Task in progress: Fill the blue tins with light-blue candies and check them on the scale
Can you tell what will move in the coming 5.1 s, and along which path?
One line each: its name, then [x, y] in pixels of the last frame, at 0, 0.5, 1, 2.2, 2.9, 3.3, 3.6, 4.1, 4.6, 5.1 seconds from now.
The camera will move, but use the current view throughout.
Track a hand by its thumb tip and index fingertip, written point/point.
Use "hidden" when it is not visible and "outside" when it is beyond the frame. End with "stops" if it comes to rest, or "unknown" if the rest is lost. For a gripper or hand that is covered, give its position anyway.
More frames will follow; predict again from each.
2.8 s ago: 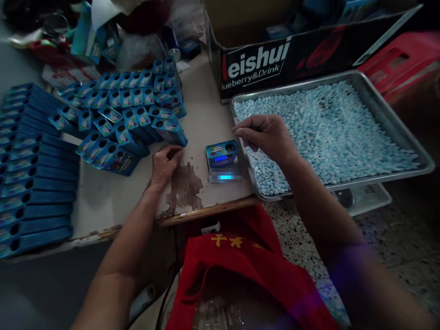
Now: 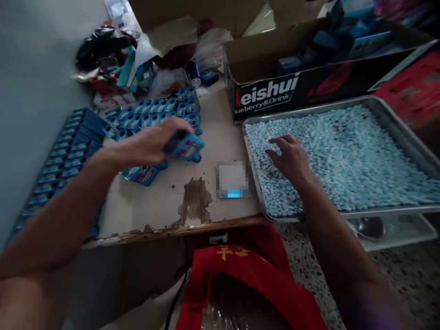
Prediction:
blue candy tin: [184, 146] [240, 165] [237, 169] [237, 169] [273, 138] [239, 144] [233, 168] stops
left hand: [175, 162]/[187, 135] [208, 166]/[254, 168] [194, 177]/[213, 159] [233, 178]/[229, 164] [254, 132]/[260, 132] [234, 155]/[222, 144] [231, 176]/[219, 167] [197, 177]/[191, 165] [203, 173]/[205, 162] [206, 172]/[208, 163]
right hand: [268, 149]/[265, 143] [270, 148]/[266, 145] [253, 142]/[248, 136] [270, 169]/[273, 168] [270, 129]/[268, 141] [267, 143]/[266, 141] [267, 149]/[263, 142] [260, 153]/[260, 150] [280, 166]/[275, 162] [245, 160]/[247, 159]

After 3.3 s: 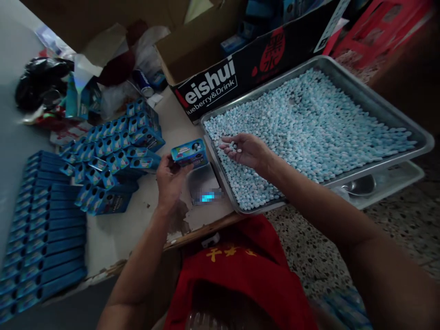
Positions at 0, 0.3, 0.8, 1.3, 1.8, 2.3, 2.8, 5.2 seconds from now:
blue candy tin: [189, 154] [193, 179] [195, 181] [195, 181] [195, 181] [195, 181] hidden hidden
left hand: [194, 164]/[181, 155] [198, 185]/[186, 178] [169, 194]/[160, 184] [178, 185]/[177, 174] [181, 184]/[181, 174] [182, 183]/[182, 175] [213, 185]/[211, 172] [100, 195]/[91, 180]
right hand: [226, 141]/[224, 139] [228, 147]/[221, 141] [221, 153]/[218, 151] [242, 162]/[234, 160] [200, 169]/[201, 167] [193, 169]/[198, 168] [229, 163]/[229, 150] [252, 173]/[242, 166]

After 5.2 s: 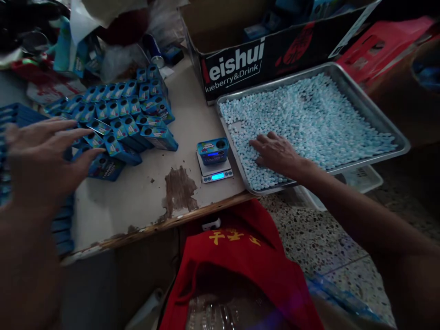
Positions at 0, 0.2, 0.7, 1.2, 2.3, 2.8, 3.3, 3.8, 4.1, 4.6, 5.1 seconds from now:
left hand: [107, 154]/[98, 136] [146, 152]/[148, 144] [181, 166]/[185, 158] [187, 164]/[190, 159] [186, 163]/[185, 155] [183, 162]/[188, 157] [183, 163]/[188, 158] [181, 163]/[185, 161] [180, 162]/[185, 160] [185, 162]/[187, 161] [187, 160]/[188, 161]
right hand: [261, 157]/[251, 150] [260, 147]/[255, 145] [258, 149]/[254, 149] [223, 145]/[219, 145] [231, 142]/[236, 137] [220, 143]/[218, 141] [219, 134]/[219, 134] [247, 152]/[236, 141] [249, 157]/[247, 159] [243, 138]/[245, 137] [245, 147]/[246, 143]

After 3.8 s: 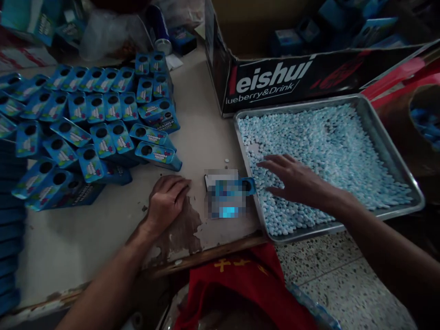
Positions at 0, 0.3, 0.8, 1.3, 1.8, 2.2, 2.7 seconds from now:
right hand: [267, 183]/[254, 168] [268, 189]/[264, 190] [271, 172]/[270, 169] [272, 184]/[272, 178] [245, 189]/[247, 183] [242, 190]/[245, 184] [237, 185]/[240, 176]

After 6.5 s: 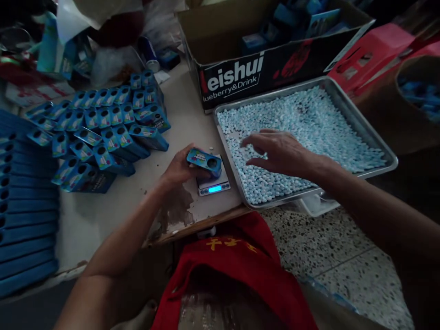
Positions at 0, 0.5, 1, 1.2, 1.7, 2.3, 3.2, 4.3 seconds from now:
blue candy tin: [204, 163] [205, 165] [209, 165] [209, 165] [212, 162] [239, 146] [245, 144] [210, 165]
left hand: [215, 176]/[202, 159] [218, 178]/[199, 160] [202, 182]/[189, 160] [206, 182]/[193, 158] [217, 172]/[206, 161] [244, 157]/[240, 139] [240, 156]/[241, 138] [208, 180]/[191, 163]
right hand: [247, 161]/[238, 153] [256, 166]/[249, 166] [256, 162]/[258, 161] [249, 165]/[254, 161] [233, 158]/[233, 154] [261, 147]/[248, 145] [265, 143]/[264, 140] [248, 149]/[251, 148]

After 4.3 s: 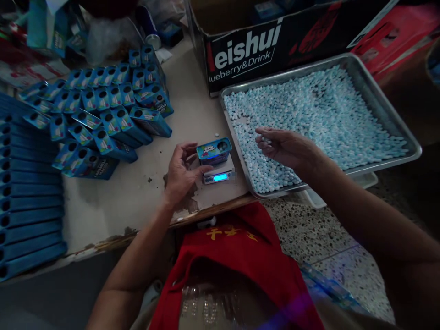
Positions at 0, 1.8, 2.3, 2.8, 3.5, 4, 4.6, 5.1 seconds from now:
blue candy tin: [214, 151] [44, 99] outside [16, 123] hidden hidden hidden hidden
blue candy tin: [132, 126] [132, 126] [132, 126] [132, 135] [209, 154] [213, 151] stops
left hand: [212, 167]/[193, 148] [34, 103]/outside outside [29, 113]/[15, 115] [57, 162]/[54, 146] [105, 181]/[103, 170] [165, 173]/[170, 164] [186, 175]/[190, 165]

